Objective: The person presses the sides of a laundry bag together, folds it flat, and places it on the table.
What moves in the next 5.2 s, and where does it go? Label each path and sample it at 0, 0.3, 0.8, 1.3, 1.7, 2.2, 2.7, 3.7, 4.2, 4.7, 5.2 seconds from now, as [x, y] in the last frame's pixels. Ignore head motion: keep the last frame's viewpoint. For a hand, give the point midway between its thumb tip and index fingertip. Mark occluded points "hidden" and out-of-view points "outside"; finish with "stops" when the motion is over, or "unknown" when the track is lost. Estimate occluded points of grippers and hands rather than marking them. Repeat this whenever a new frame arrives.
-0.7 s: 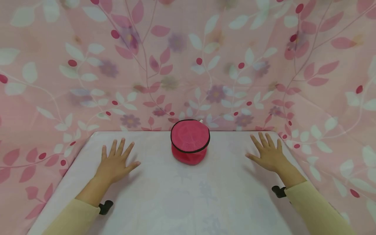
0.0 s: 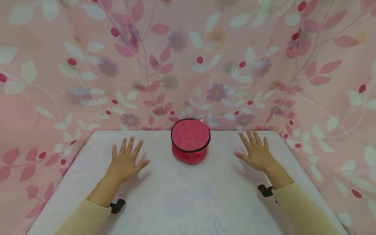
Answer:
left hand: [143, 151] [147, 149] [158, 145] [165, 143] [168, 140] [171, 135] [173, 132] [177, 129] [180, 130] stops
right hand: [237, 143] [232, 141] [224, 140] [216, 138] [211, 135] [206, 132] [205, 130] [200, 131] stops

